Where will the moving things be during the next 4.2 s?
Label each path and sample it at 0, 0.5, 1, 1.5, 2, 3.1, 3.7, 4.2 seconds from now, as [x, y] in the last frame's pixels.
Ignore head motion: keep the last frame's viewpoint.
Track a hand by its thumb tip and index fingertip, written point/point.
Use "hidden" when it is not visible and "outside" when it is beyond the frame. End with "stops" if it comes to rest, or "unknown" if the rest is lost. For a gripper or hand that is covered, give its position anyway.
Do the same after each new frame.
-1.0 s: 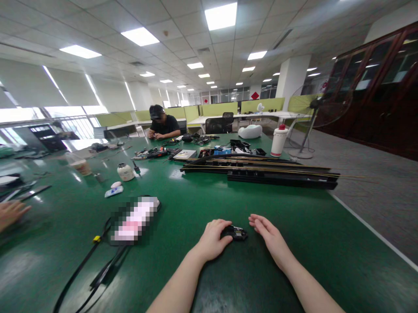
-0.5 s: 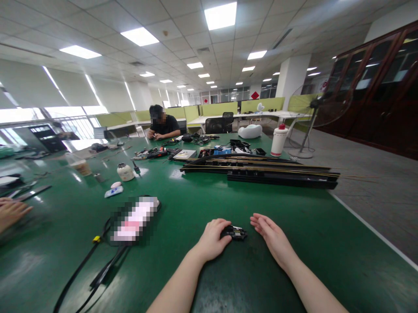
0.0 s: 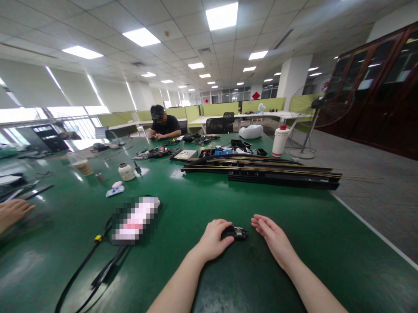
small mouse scroll wheel: hidden hidden hidden hidden [245, 225] [253, 219] stops
right hand: [259, 218]/[253, 217] [241, 239]/[238, 229] [241, 240]/[237, 233] [242, 237]/[238, 232] [247, 228]/[245, 223] [255, 222]/[255, 216] [257, 220]/[257, 215] [258, 220]/[257, 216]

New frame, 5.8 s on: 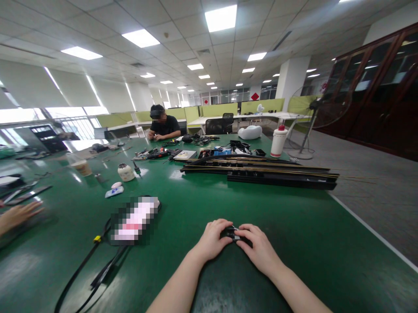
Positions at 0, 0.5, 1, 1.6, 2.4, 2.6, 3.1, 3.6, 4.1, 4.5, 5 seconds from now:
right hand: [239, 241]/[233, 234] [238, 241]/[233, 234] [243, 229]/[236, 226] [250, 221]/[243, 222] [248, 223]/[242, 223] [245, 228]/[240, 225] [240, 238]/[237, 234] [239, 243]/[237, 237] [240, 243]/[237, 238] [239, 243]/[237, 238] [244, 234]/[243, 228]

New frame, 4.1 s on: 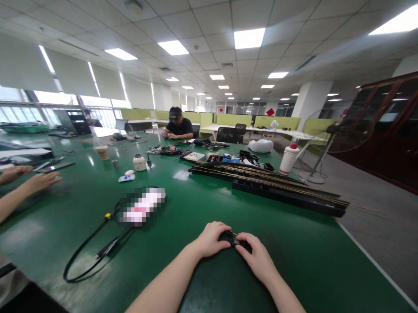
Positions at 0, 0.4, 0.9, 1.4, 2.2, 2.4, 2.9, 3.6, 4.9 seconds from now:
small mouse scroll wheel: hidden hidden [242, 233] [252, 229] [254, 228] [250, 229] hidden hidden hidden
right hand: [238, 245]/[236, 240] [237, 244]/[236, 240] [243, 237]/[242, 232] [253, 232]/[254, 226] [255, 231]/[256, 225] [251, 233]/[251, 226] [237, 245]/[232, 239] [267, 226]/[255, 226] [239, 245]/[236, 240]

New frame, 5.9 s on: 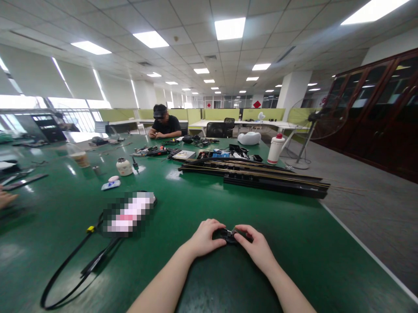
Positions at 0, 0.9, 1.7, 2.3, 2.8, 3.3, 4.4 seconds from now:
small mouse scroll wheel: [234, 231] [244, 222] [248, 220] [248, 220] [245, 220] [231, 231] hidden
right hand: [236, 234]/[234, 229] [245, 225]/[245, 221] [249, 223]/[249, 218] [250, 221]/[251, 217] [247, 223]/[246, 217] [233, 235]/[231, 230] [232, 240]/[231, 229]

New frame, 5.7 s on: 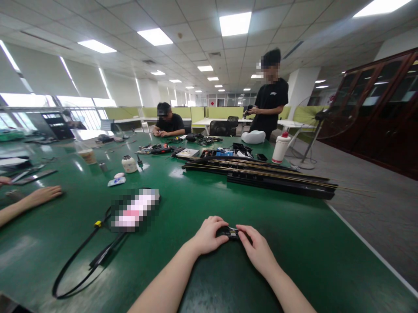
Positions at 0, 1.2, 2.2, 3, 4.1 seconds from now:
small mouse scroll wheel: hidden hidden [244, 224] [249, 219] [251, 220]
right hand: [240, 232]/[235, 228] [236, 238]/[233, 235] [245, 228]/[245, 222] [251, 222]/[251, 218] [254, 221]/[253, 217]

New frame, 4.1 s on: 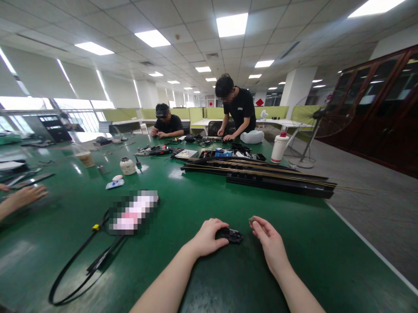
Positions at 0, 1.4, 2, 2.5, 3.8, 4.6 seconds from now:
small mouse scroll wheel: [251, 221] [237, 229] hidden hidden hidden hidden
right hand: [253, 222]/[252, 218] [239, 233]/[237, 226] [236, 244]/[233, 230] [238, 236]/[234, 228] unknown

